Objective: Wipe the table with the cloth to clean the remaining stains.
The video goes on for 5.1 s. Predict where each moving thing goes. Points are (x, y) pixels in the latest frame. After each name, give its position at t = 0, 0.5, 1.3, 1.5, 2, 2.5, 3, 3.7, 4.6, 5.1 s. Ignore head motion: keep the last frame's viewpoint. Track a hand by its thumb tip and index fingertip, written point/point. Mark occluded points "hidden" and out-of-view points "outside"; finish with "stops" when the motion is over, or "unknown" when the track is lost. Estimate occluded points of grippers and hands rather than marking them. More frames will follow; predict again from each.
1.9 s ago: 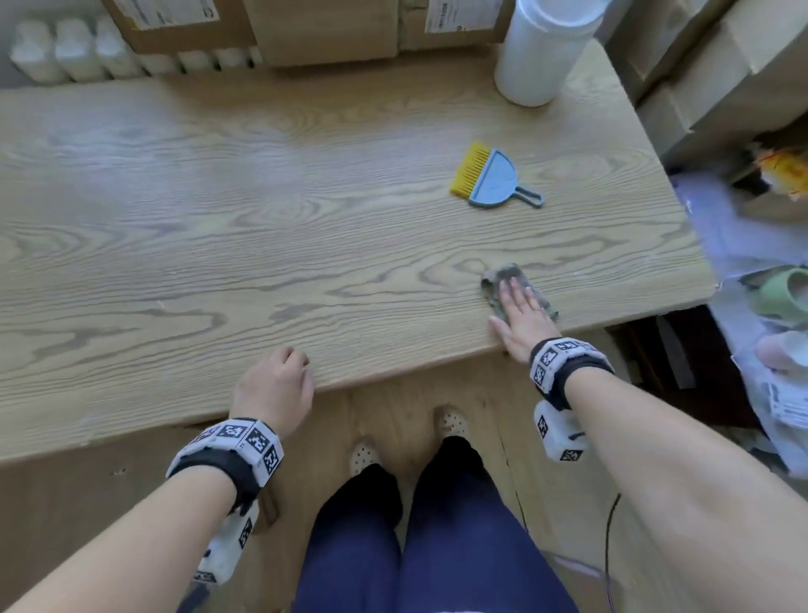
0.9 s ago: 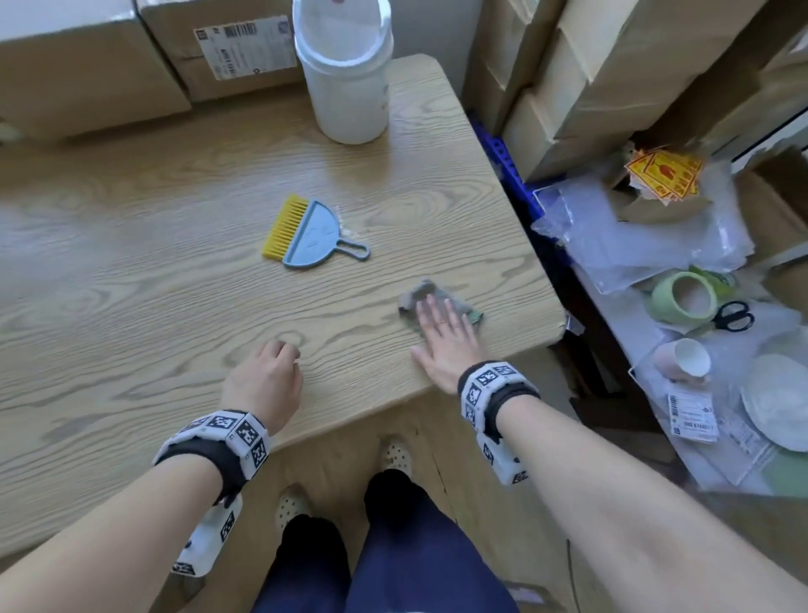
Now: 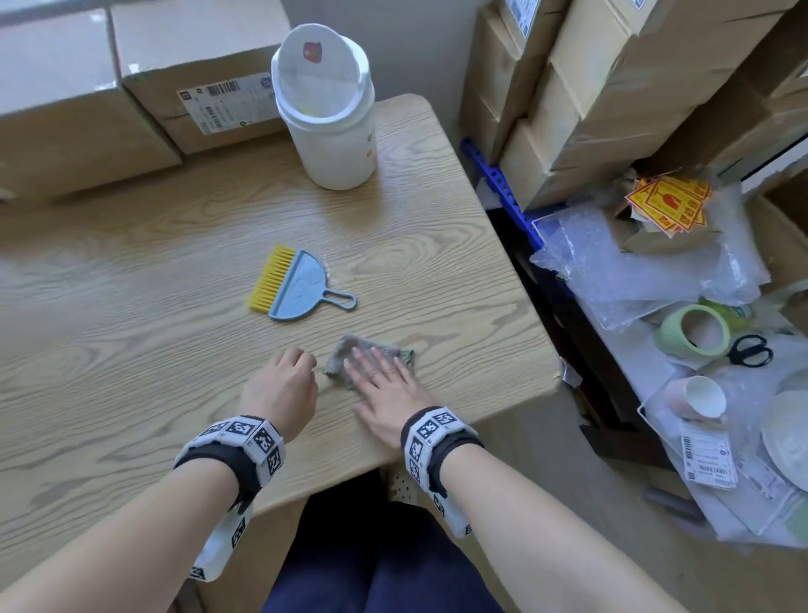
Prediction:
grey-green cloth: (366, 358) (478, 271) (394, 300) stops
blue dustpan with yellow brush: (295, 284) (295, 284) (288, 283) (290, 288) (186, 321) (106, 345) (100, 336) stops
small white swing-lid bin: (328, 110) (328, 110) (328, 110) (328, 110) (328, 110) (328, 110) (328, 110) (331, 113) (118, 203) (89, 223)
left hand: (305, 391)/(305, 384) (274, 336)/(274, 335) (242, 293)/(243, 277) (253, 298)/(252, 286) (148, 333)/(151, 328) (65, 362)/(67, 353) (177, 238)/(173, 227) (299, 99)/(289, 79) (48, 211)/(35, 185) (16, 233)/outside
right hand: (357, 402)/(348, 359) (443, 296)/(466, 265) (323, 298)/(332, 281) (330, 292)/(333, 280) (228, 304)/(223, 297) (150, 333)/(158, 328) (274, 250)/(293, 226) (344, 135)/(356, 70) (111, 235)/(115, 155) (82, 246)/(88, 177)

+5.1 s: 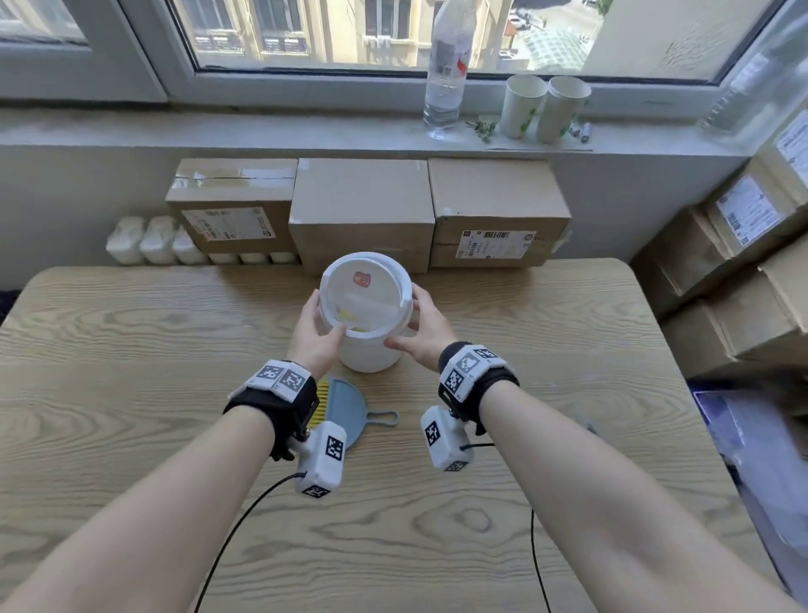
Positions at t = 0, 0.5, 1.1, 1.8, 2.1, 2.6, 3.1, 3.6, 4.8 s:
grey-green cloth: (603, 454) (603, 454) (531, 416) (533, 385) (640, 332) (581, 311) (547, 302) (559, 302) (499, 418)
left hand: (347, 319)/(328, 288) (438, 420)/(441, 400) (491, 412)/(492, 395) (511, 359)/(497, 347) (510, 366)/(497, 355) (500, 362)/(490, 347) (478, 373)/(474, 356) (434, 396)/(429, 375) (473, 401)/(464, 382)
right hand: (387, 341)/(403, 286) (520, 453)/(531, 404) (520, 449)/(520, 404) (523, 422)/(518, 380) (614, 348)/(632, 325) (563, 330)/(567, 304) (529, 320)/(530, 295) (543, 317)/(548, 296) (486, 456)/(475, 416)

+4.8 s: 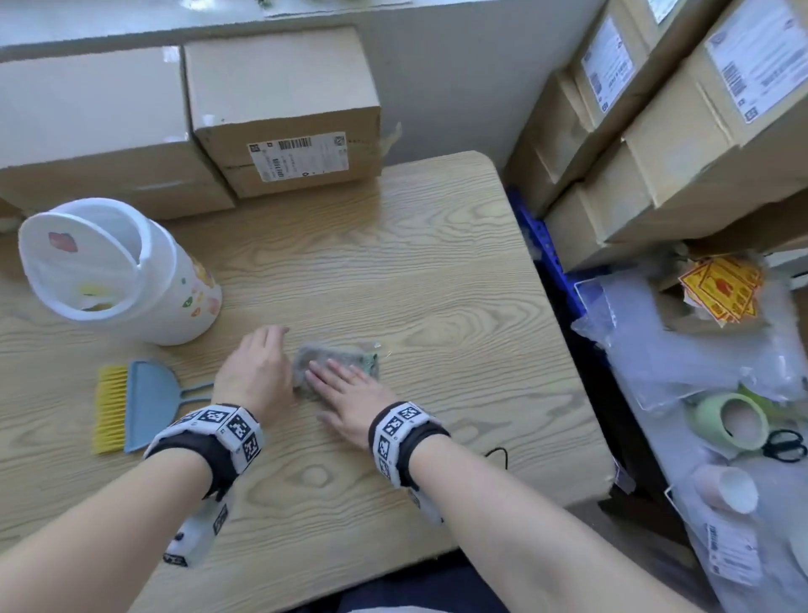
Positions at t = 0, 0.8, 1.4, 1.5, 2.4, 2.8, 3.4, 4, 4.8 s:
grey-green cloth: (335, 367) (411, 377) (491, 406) (465, 416) (299, 458) (370, 353) (501, 338) (500, 351) (500, 351)
small white swing-lid bin: (121, 273) (121, 273) (121, 273) (121, 273) (121, 273) (121, 273) (121, 273) (121, 273) (141, 273)
left hand: (281, 361)/(281, 338) (369, 371)/(372, 345) (374, 404)/(384, 376) (375, 409)/(385, 380) (240, 477)/(245, 445) (241, 448)/(247, 414) (264, 434)/(269, 406) (116, 392)/(113, 377) (69, 301)/(47, 263)
right hand: (319, 412)/(310, 370) (385, 416)/(388, 370) (451, 431)/(474, 390) (431, 444)/(446, 398) (284, 505)/(278, 450) (350, 384)/(355, 340) (470, 362)/(490, 324) (292, 317)/(314, 276) (126, 297)/(146, 231)

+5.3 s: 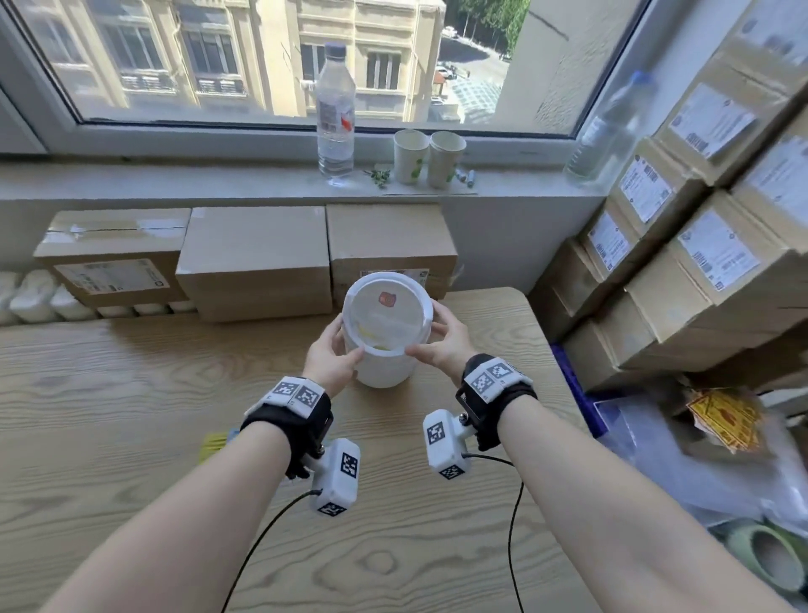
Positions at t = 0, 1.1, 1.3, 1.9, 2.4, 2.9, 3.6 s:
blue dustpan with yellow brush: (220, 444) (220, 444) (220, 444) (220, 444) (235, 471) (320, 420) (447, 379)
small white swing-lid bin: (385, 329) (504, 319) stops
left hand: (367, 347)/(353, 309) (479, 339)/(470, 319) (437, 343)/(441, 328) (231, 474)/(246, 450) (204, 531)/(214, 494) (270, 475)/(281, 442) (418, 427)/(419, 404)
right hand: (402, 353)/(416, 303) (538, 321)/(557, 284) (514, 325)/(523, 293) (309, 441)/(308, 418) (287, 480)/(291, 492) (357, 428)/(355, 420) (482, 391)/(478, 388)

